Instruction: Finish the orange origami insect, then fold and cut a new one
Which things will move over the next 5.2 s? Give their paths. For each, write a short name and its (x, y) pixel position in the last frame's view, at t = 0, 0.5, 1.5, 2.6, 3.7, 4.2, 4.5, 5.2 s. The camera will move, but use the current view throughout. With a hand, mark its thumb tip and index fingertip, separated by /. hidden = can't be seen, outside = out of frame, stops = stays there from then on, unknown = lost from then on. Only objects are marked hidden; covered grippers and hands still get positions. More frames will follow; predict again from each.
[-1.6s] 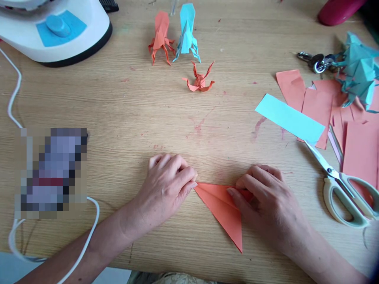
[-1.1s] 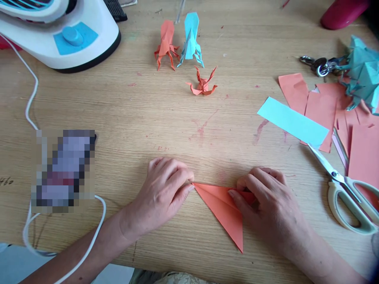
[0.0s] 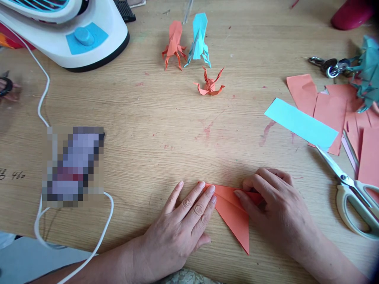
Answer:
left hand: (211, 235)/(216, 200) (210, 234)/(215, 200) (211, 232)/(216, 199) (230, 244)/(220, 193) (229, 233)/(223, 193) (229, 240)/(236, 200) (229, 239)/(237, 199) (225, 234)/(213, 188)
right hand: (241, 189)/(249, 198) (242, 189)/(249, 198) (244, 188)/(249, 198) (249, 186)/(247, 192) (251, 184)/(247, 189) (251, 184)/(247, 188) (255, 230)/(239, 218) (247, 232)/(241, 213)

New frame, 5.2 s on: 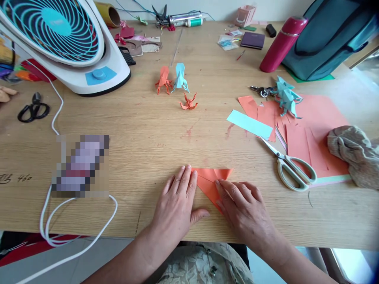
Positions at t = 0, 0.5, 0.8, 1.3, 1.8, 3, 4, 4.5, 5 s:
left hand: (207, 209)/(195, 173) (206, 215)/(200, 176) (213, 220)/(201, 178) (210, 220)/(201, 179) (197, 198)/(202, 185) (201, 202)/(205, 182) (216, 228)/(212, 185) (215, 222)/(212, 185) (216, 221)/(212, 185)
right hand: (221, 198)/(216, 186) (222, 199)/(215, 187) (219, 201)/(214, 187) (220, 201)/(218, 185) (220, 202)/(218, 185) (219, 201)/(216, 185) (219, 202)/(216, 186) (221, 199)/(218, 184) (226, 195)/(229, 176)

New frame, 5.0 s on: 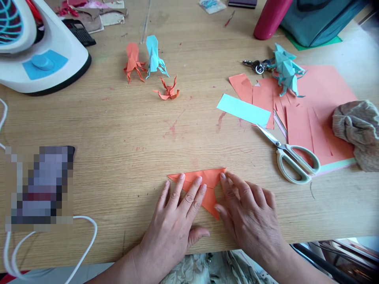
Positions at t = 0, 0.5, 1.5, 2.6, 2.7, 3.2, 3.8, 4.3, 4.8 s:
folded orange paper triangle: (207, 183) (207, 183) (207, 183) (209, 185) (209, 188) (207, 175) (193, 181) (201, 186) (189, 166)
left hand: (211, 228)/(204, 188) (212, 227)/(205, 187) (210, 226)/(205, 187) (200, 188)/(194, 179) (198, 187)/(195, 180) (212, 183)/(208, 180) (198, 165)/(183, 173) (197, 174)/(193, 179) (177, 148)/(175, 146)
right hand: (220, 201)/(223, 177) (214, 205)/(215, 176) (210, 203)/(213, 174) (236, 193)/(235, 170) (239, 194)/(236, 173) (214, 188)/(224, 187) (196, 171)/(209, 178) (199, 174)/(208, 180) (205, 169)/(214, 169)

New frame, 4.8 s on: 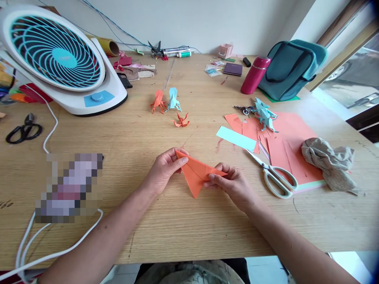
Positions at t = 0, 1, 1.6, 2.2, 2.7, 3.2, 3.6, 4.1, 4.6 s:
folded orange paper triangle: (197, 173) (187, 183) (191, 176) (193, 176) (189, 192) (192, 206) (189, 203) (188, 206) (189, 213)
left hand: (190, 158)/(187, 158) (188, 156)/(181, 165) (191, 158)/(185, 163) (190, 160)/(187, 163) (194, 177)/(184, 185) (204, 195)/(201, 191) (198, 182)/(198, 190) (184, 189)/(187, 186) (188, 194)/(193, 194)
right hand: (209, 174)/(215, 178) (204, 190)/(213, 198) (205, 187)/(217, 196) (209, 187)/(218, 195) (217, 185)/(211, 182) (221, 215)/(203, 207) (219, 218)/(204, 209) (217, 230)/(207, 211) (203, 224)/(204, 202)

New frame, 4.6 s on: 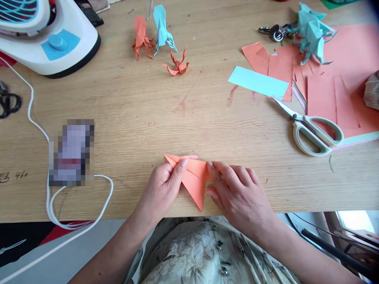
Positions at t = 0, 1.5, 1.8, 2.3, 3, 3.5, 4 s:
folded orange paper triangle: (194, 176) (198, 175) (202, 176) (210, 175) (213, 176) (216, 175) (211, 179)
left hand: (189, 158)/(197, 157) (196, 168)/(197, 183) (202, 171)/(210, 174) (205, 190)/(213, 176) (207, 194)/(213, 174) (210, 188)/(211, 174) (210, 171)/(210, 167)
right hand: (210, 186)/(210, 165) (213, 201)/(210, 183) (214, 203)/(209, 189) (223, 216)/(218, 207) (225, 198)/(220, 179) (231, 185)/(228, 163) (233, 174)/(233, 177)

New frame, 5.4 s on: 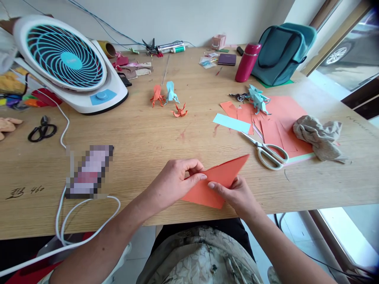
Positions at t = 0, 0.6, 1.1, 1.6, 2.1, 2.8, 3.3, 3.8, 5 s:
folded orange paper triangle: (213, 183) (213, 177) (213, 161) (204, 161) (187, 158) (211, 153) (206, 150) (201, 144) (197, 147)
white-handled scissors: (266, 151) (266, 151) (266, 151) (266, 151) (266, 151) (266, 151) (266, 151) (266, 151) (228, 133)
left hand: (204, 176)/(202, 182) (199, 167)/(190, 180) (163, 139)/(189, 154) (206, 159)/(205, 155) (195, 155)/(192, 156) (187, 149)/(200, 156) (212, 151)/(209, 148) (205, 143)/(200, 140) (202, 147)/(201, 142)
right hand: (209, 183)/(205, 179) (210, 178)/(204, 175) (217, 160)/(213, 158) (207, 163)/(201, 161) (219, 168)/(218, 165) (221, 155)/(220, 168) (213, 158)/(212, 166) (216, 164)/(218, 175) (205, 147)/(215, 143)

